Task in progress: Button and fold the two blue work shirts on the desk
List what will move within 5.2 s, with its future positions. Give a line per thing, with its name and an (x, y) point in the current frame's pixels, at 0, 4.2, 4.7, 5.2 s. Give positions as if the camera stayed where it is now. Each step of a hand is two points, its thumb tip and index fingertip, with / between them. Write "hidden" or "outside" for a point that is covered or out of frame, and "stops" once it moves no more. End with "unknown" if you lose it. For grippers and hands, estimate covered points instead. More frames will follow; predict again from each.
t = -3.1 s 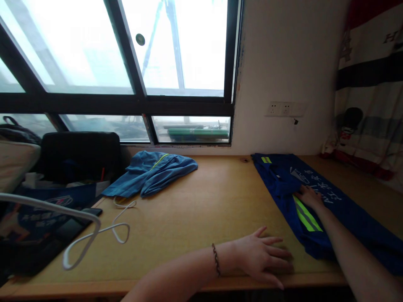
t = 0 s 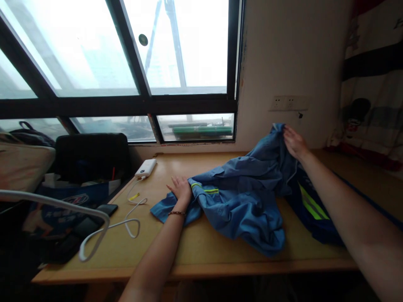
light blue work shirt: (238, 195) (234, 225) (237, 219) (237, 216)
right hand: (278, 138)/(280, 127) (236, 186)/(237, 191) (249, 165)/(249, 167) (230, 186)/(229, 177)

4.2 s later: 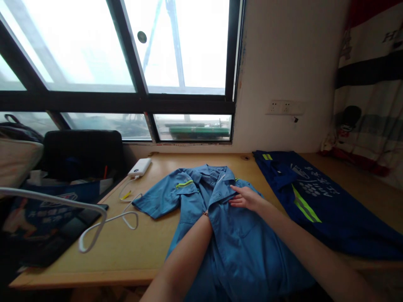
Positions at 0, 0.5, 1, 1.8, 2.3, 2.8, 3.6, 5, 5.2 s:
light blue work shirt: (227, 228) (233, 223) (232, 221) (233, 224) (233, 225) (231, 226) (234, 228) stops
right hand: (231, 188)/(231, 193) (244, 167)/(245, 169) (225, 188)/(224, 179) (245, 176)/(243, 178) (233, 181)/(227, 179) (237, 185)/(237, 180) (250, 194)/(249, 196) (240, 186)/(236, 182) (242, 185)/(238, 178)

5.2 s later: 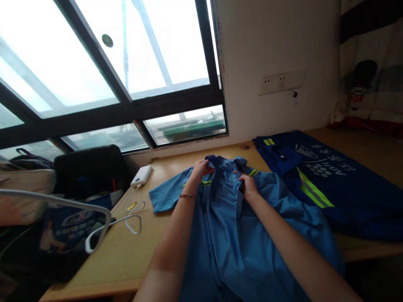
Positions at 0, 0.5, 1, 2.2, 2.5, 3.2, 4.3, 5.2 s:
left hand: (209, 163)/(213, 166) (218, 193)/(212, 190) (225, 176)/(227, 178) (221, 181)/(220, 182) (221, 182)/(219, 183) (224, 183)/(222, 185) (221, 183)/(218, 182) (221, 181)/(220, 173)
right hand: (240, 179)/(235, 173) (240, 178)/(237, 171) (241, 176)/(237, 169) (227, 181)/(223, 179) (225, 182)/(222, 179) (225, 185)/(224, 185) (223, 182)/(224, 187) (223, 186)/(224, 189)

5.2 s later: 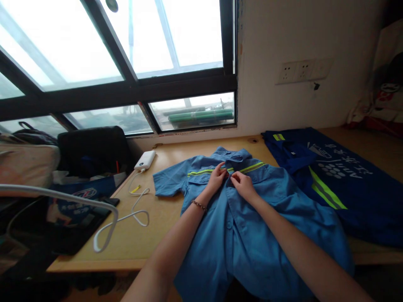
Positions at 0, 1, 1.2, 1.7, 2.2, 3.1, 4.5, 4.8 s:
light blue work shirt: (241, 218) (241, 216) (242, 216) (241, 216) (240, 215) (239, 215) (241, 215) (238, 206)
left hand: (229, 172)/(228, 164) (230, 174)/(230, 162) (230, 174)/(229, 162) (229, 187)/(230, 182) (234, 187)/(229, 188) (232, 183)/(231, 183) (232, 186)/(229, 179) (227, 173)/(228, 166)
right hand: (231, 177)/(231, 180) (234, 189)/(231, 186) (234, 189)/(235, 189) (236, 178)/(234, 178) (235, 178)/(231, 181) (234, 182)/(231, 180) (233, 176)/(237, 186) (231, 172)/(232, 177)

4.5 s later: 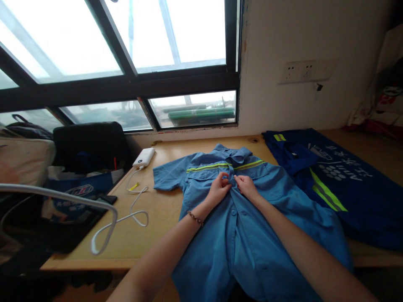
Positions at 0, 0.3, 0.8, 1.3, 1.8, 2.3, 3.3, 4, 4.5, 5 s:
light blue work shirt: (242, 215) (238, 205) (237, 203) (237, 202) (237, 201) (237, 201) (237, 201) (237, 202) (235, 187) (234, 186)
left hand: (233, 186)/(230, 178) (228, 172)/(229, 164) (228, 173)/(229, 160) (226, 192)/(227, 189) (228, 185)/(225, 188) (230, 186)/(226, 187) (226, 186)/(221, 183) (230, 188)/(223, 183) (228, 178)/(225, 172) (227, 176)/(226, 171)
right hand: (234, 175)/(238, 185) (232, 171)/(233, 176) (229, 191)/(233, 190) (235, 185)/(239, 187) (231, 184)/(229, 185) (230, 185)/(229, 186) (226, 189)/(231, 186) (229, 181)/(233, 189) (228, 170)/(230, 176) (230, 195)/(232, 199)

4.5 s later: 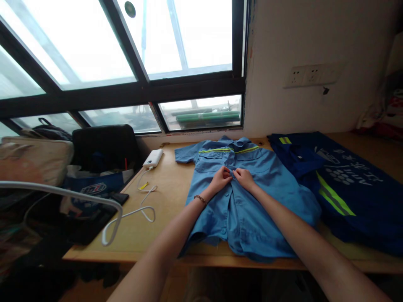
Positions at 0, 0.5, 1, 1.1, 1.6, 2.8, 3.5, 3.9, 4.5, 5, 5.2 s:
left hand: (234, 179)/(231, 174) (233, 177)/(232, 172) (224, 197)/(227, 195) (225, 199)/(225, 196) (235, 202)/(231, 201) (233, 194)/(234, 192) (230, 195)/(225, 192) (231, 196)/(225, 190) (237, 200)/(231, 192) (234, 200)/(234, 193) (228, 212)/(228, 202)
right hand: (234, 172)/(236, 178) (236, 196)/(238, 200) (228, 207)/(239, 204) (229, 208)/(239, 205) (243, 201)/(235, 199) (236, 193)/(235, 194) (233, 199)/(233, 195) (232, 198)/(232, 194) (235, 189)/(241, 199) (240, 188)/(244, 191) (238, 220)/(241, 216)

